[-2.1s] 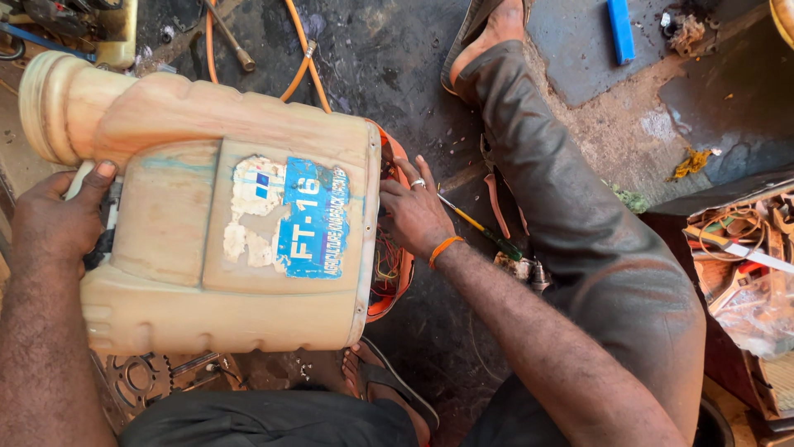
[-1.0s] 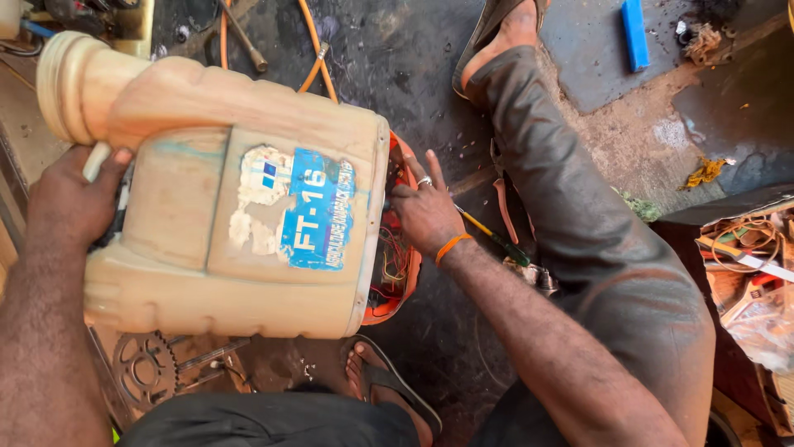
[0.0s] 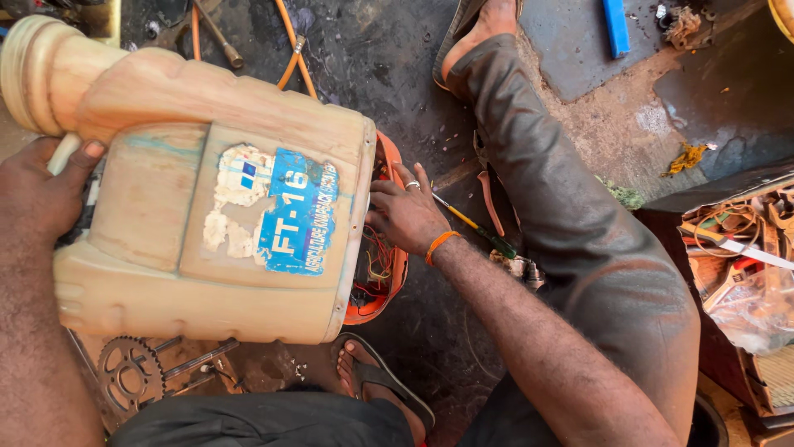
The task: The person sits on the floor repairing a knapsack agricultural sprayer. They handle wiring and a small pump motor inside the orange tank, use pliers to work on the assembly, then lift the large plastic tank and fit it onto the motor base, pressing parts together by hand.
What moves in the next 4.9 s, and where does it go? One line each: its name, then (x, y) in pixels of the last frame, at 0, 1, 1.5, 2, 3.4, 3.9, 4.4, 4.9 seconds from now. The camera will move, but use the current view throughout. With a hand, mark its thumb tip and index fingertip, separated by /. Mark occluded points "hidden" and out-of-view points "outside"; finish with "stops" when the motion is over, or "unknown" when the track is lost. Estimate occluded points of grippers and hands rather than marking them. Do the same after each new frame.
beige plastic sprayer tank with blue FT-16 label: (203, 199) (214, 202) (214, 203) (224, 200) (220, 198) (219, 197) (218, 198) (226, 195)
left hand: (102, 152)/(72, 148) (117, 148)/(91, 149) (119, 148)/(91, 150) (128, 146)/(100, 146) (122, 145)/(94, 151) (122, 145)/(104, 155) (120, 148)/(104, 163) (128, 139)/(113, 148)
right hand: (366, 220)/(366, 193) (373, 226)/(374, 193) (375, 227)/(376, 196) (380, 221)/(375, 185) (380, 220)/(378, 201) (382, 219)/(383, 207) (380, 213)/(382, 197) (385, 218)/(376, 197)

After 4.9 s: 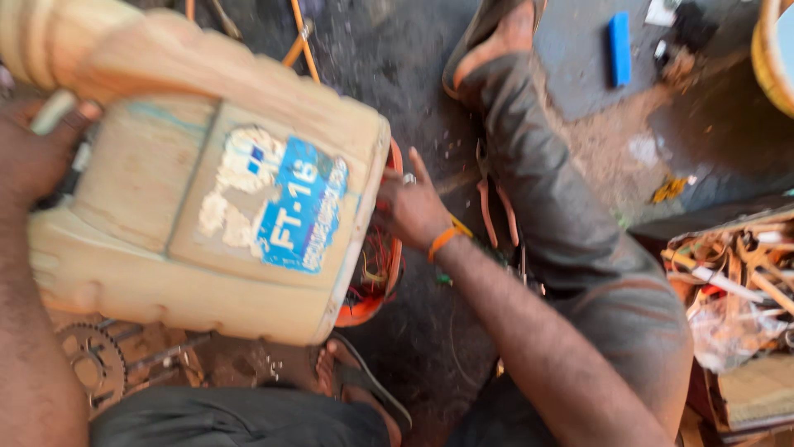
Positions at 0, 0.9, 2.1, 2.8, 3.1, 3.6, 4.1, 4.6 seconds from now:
beige plastic sprayer tank with blue FT-16 label: (202, 180) (196, 182) (306, 168) (238, 174) (231, 170) (231, 172) (217, 170) (218, 170)
orange sprayer motor base with wiring: (382, 246) (380, 247) (390, 226) stops
pliers with pink handles: (493, 191) (493, 191) (484, 169) (388, 299) (377, 265) (377, 250) (382, 252) (374, 254)
left hand: (93, 110)/(73, 118) (90, 117)/(76, 140) (167, 112)/(152, 106) (118, 124)/(103, 104) (109, 129)/(95, 108) (109, 132)/(97, 110) (102, 130)/(81, 107) (99, 130)/(82, 108)
right hand: (374, 218)/(366, 196) (371, 222)/(364, 198) (480, 173)/(492, 179) (393, 325)/(370, 281) (372, 285)/(358, 260) (379, 273)/(361, 265) (382, 248)/(362, 247) (366, 278)/(353, 254)

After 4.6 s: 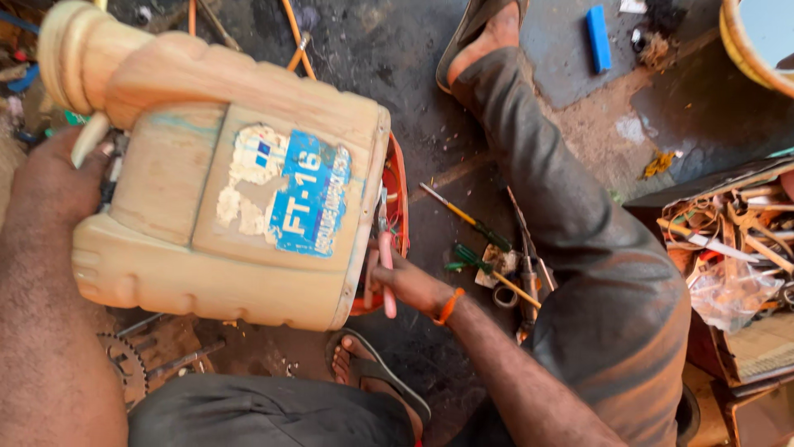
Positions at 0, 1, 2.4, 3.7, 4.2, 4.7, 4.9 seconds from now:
pliers with pink handles: (381, 248) (381, 243) (379, 248) (376, 251) (378, 248) (385, 246) (425, 262)
right hand: (374, 275)/(360, 254) (376, 256)/(365, 258) (368, 264)/(357, 264) (363, 276)/(358, 269) (366, 262)/(355, 255) (377, 268)/(358, 273) (433, 270)/(415, 274)

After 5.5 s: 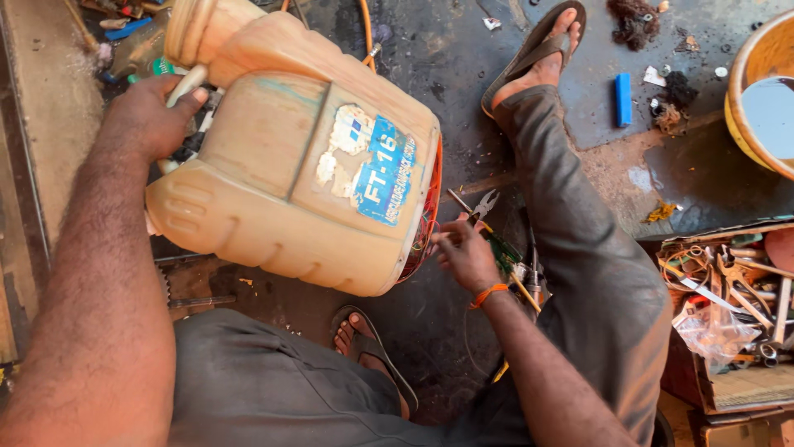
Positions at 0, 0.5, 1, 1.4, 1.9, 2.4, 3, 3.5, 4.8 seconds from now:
beige plastic sprayer tank with blue FT-16 label: (304, 151) (317, 161) (333, 156) (346, 151) (358, 163) (351, 162) (325, 152) (302, 154) (368, 142)
orange sprayer motor base with wiring: (427, 217) (431, 233) (437, 235) hidden hidden hidden (430, 242) (428, 205) hidden
left hand: (204, 96)/(187, 80) (220, 86)/(199, 67) unknown
right hand: (442, 239)/(448, 233) (429, 221)/(441, 203) (451, 269)/(438, 257) (432, 278)/(416, 246) (440, 264)/(430, 238) (443, 254)/(435, 227) (455, 212)/(451, 202) (409, 220)/(422, 181) (443, 185)/(436, 169)

